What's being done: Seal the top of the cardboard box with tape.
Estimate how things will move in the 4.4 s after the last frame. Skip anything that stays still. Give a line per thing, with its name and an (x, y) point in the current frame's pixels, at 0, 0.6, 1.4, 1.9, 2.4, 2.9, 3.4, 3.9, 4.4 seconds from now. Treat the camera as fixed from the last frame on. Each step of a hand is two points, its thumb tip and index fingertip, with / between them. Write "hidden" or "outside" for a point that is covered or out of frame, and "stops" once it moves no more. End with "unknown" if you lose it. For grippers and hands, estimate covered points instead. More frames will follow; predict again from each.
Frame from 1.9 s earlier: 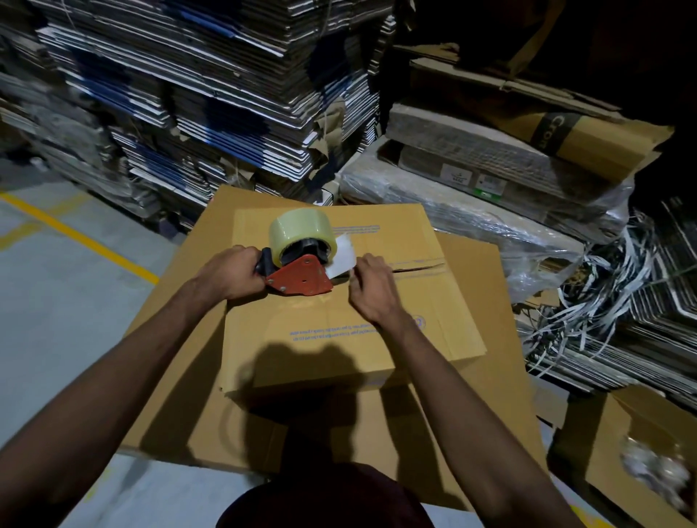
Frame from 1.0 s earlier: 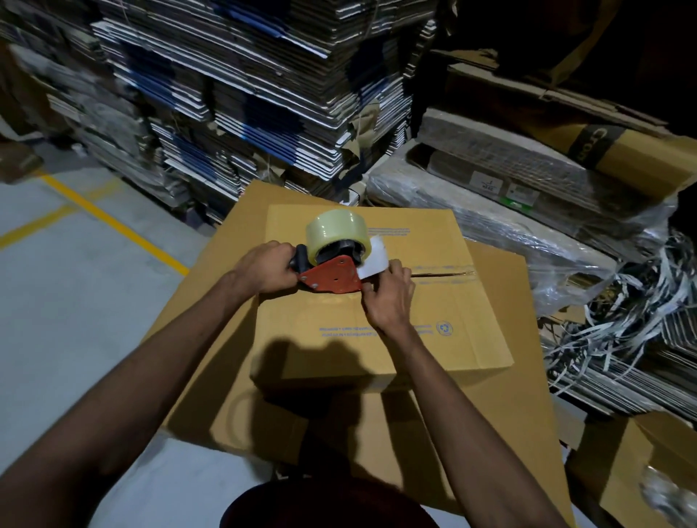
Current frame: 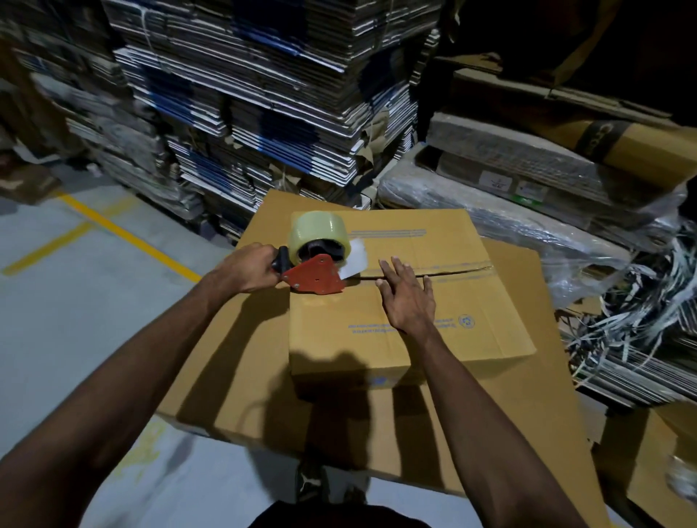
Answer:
red tape dispenser with clear tape roll: (316, 261) (284, 261) (296, 258) (314, 262) (286, 286) (285, 285) (286, 292) (278, 301) (255, 270)
small cardboard box with blue print: (403, 294) (405, 295) (381, 301) (385, 285) (385, 288) (374, 287) (374, 287) (374, 287) (367, 291)
left hand: (277, 272)/(266, 273) (252, 275)/(234, 276) (249, 281)/(241, 278) (269, 287)/(261, 287) (243, 303)/(238, 300) (246, 300)/(243, 299) (246, 300)/(242, 293) (238, 318)/(237, 311) (240, 289)/(231, 294)
right hand: (382, 279)/(385, 260) (371, 282)/(367, 264) (284, 318)/(316, 279) (307, 316)/(333, 275) (307, 317)/(336, 269) (254, 273)/(319, 261) (249, 305)/(306, 280) (258, 307)/(314, 281) (310, 328)/(316, 286)

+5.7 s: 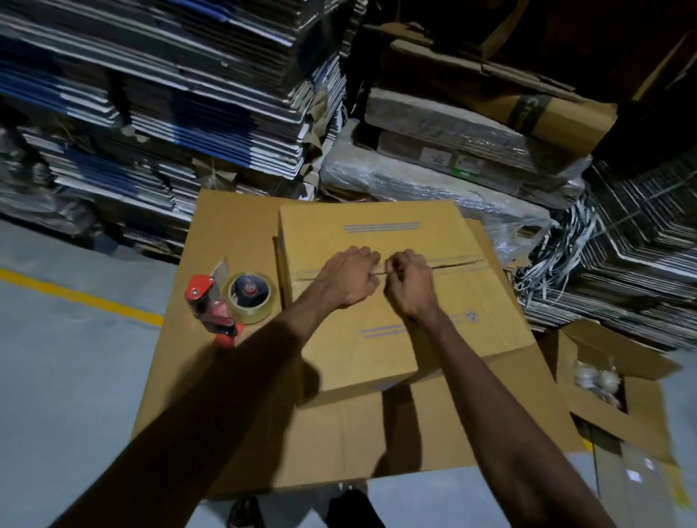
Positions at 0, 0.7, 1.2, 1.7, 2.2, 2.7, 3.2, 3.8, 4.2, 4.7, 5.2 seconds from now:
red tape dispenser with clear tape roll: (225, 306) (225, 306) (225, 306) (225, 306) (225, 306) (225, 306) (230, 303) (223, 238) (272, 237) (313, 215) (364, 190)
small cardboard box with blue print: (394, 292) (460, 278) (460, 278) (412, 273) (426, 297) (425, 308) (426, 307) (425, 311) (417, 308) stops
left hand: (373, 274)/(369, 267) (404, 265)/(391, 263) (331, 279)/(319, 261) (310, 266)/(301, 272) (330, 232)/(318, 236) (325, 242)/(314, 242) (249, 353)/(219, 342) (263, 278)/(261, 283) (311, 265)/(305, 279) (340, 254)/(330, 266) (375, 238)/(365, 244)
right hand: (392, 269)/(391, 271) (491, 251)/(487, 266) (437, 261)/(448, 243) (319, 221)/(322, 196) (375, 214)/(385, 195) (357, 243)/(366, 218) (277, 310)/(280, 267) (283, 293)/(285, 278) (319, 217)/(307, 206) (377, 257)/(381, 247) (396, 230)/(374, 253)

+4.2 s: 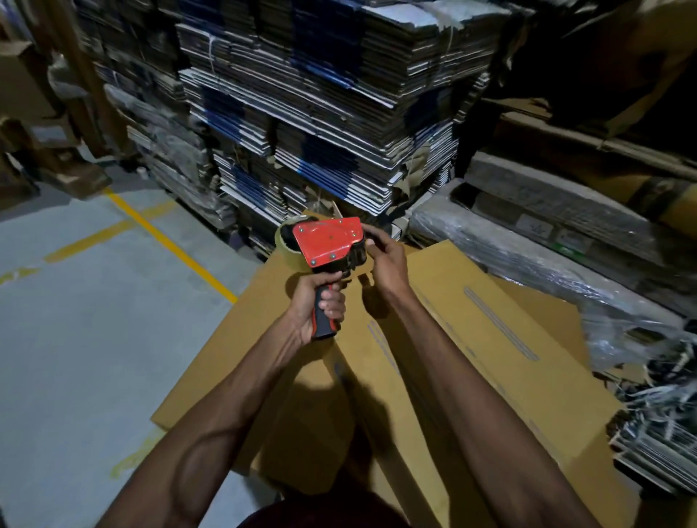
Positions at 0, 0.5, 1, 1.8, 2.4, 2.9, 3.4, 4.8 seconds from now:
red tape dispenser with clear tape roll: (322, 249) (362, 240) (411, 228) (391, 228) (392, 242) (402, 243) (398, 244) (346, 262)
left hand: (342, 280)/(333, 289) (370, 278)/(357, 285) (405, 271)/(390, 272) (364, 261)/(361, 264) (372, 270)/(372, 269) (384, 265)/(383, 269) (378, 265)/(369, 269) (315, 283)/(310, 287)
right hand: (366, 244)/(359, 232) (411, 294)/(418, 287) (437, 274)/(407, 288) (461, 221)/(467, 228) (454, 230)/(463, 231) (457, 232)/(467, 221) (453, 247)/(455, 246) (424, 241)/(447, 255)

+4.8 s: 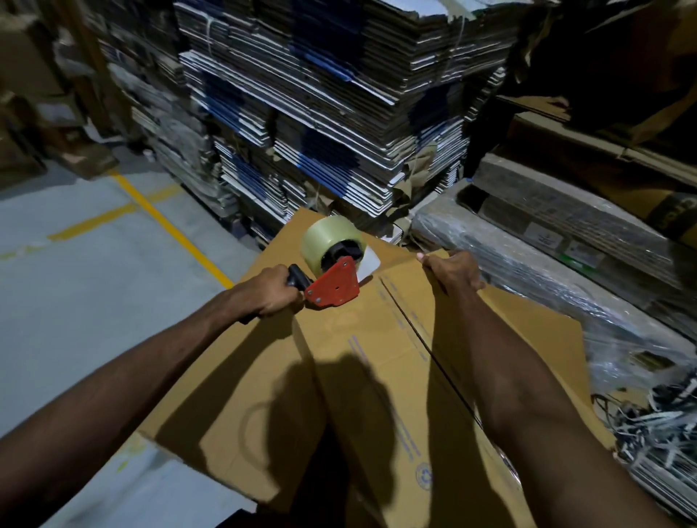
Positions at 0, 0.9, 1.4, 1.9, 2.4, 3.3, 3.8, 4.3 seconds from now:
red tape dispenser with clear tape roll: (331, 271) (316, 277) (310, 277) (262, 292) (266, 308) (264, 306) (246, 313) (265, 305)
left hand: (295, 294)/(289, 298) (275, 303)/(272, 306) (273, 309)/(271, 308) (217, 323)/(213, 322) (216, 330)/(214, 325) (220, 325)/(210, 322) (206, 346)/(197, 346) (258, 335)/(255, 330)
right hand: (416, 251)/(441, 266) (290, 343)/(352, 284) (291, 342)/(348, 286) (293, 338)/(350, 281) (290, 343)/(348, 285) (242, 304)/(296, 289) (268, 333)/(306, 288) (291, 340)/(309, 298)

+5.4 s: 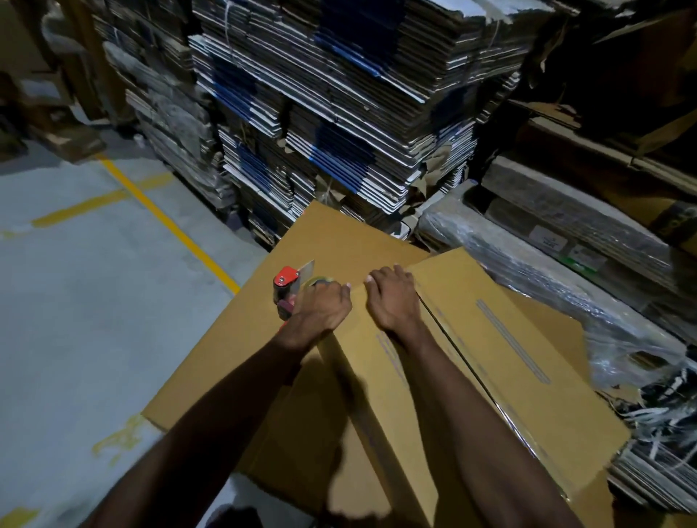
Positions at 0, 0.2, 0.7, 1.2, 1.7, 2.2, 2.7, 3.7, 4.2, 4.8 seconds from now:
small cardboard box with blue print: (463, 376) (463, 376) (463, 376) (463, 376) (463, 376) (463, 376) (463, 376) (450, 359) (457, 383) (434, 356)
left hand: (349, 281)/(337, 296) (358, 277)/(343, 290) (371, 278)/(356, 292) (362, 285)/(351, 304) (363, 297)/(359, 269) (360, 282)/(354, 287) (369, 280)/(358, 289) (345, 409)/(326, 400) (378, 419)/(345, 382) (406, 356)/(384, 320)
right hand: (371, 278)/(369, 283) (369, 281)/(367, 293) (407, 258)/(411, 277) (411, 251)/(422, 276) (445, 246)/(446, 263) (420, 245)/(419, 271) (371, 296)/(386, 272) (429, 509)/(445, 453) (463, 514)/(510, 509) (537, 434)/(549, 414)

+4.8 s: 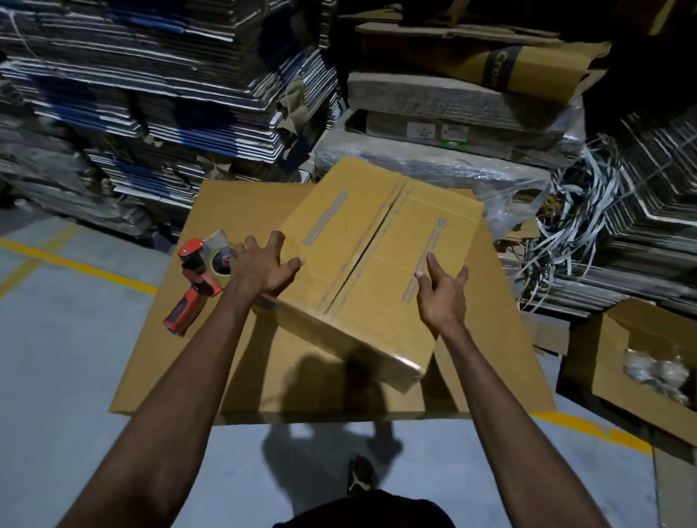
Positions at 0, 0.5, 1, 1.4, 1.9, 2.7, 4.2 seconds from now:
red tape dispenser with clear tape roll: (203, 277) (203, 277) (203, 277) (203, 277) (216, 271) (186, 172) (210, 159)
small cardboard box with blue print: (365, 267) (340, 256) (336, 256) (340, 255) (337, 252) (341, 251) (335, 253)
left hand: (301, 259)/(277, 241) (281, 276)/(255, 269) (279, 247)/(258, 228) (242, 237)/(232, 232) (207, 282)/(182, 285) (177, 203)/(186, 206) (220, 190)/(212, 189)
right hand: (421, 271)/(430, 255) (387, 228)/(388, 212) (375, 222)/(380, 206) (295, 234)/(312, 211) (228, 244)/(240, 205) (247, 266)/(248, 217) (242, 289)/(226, 254)

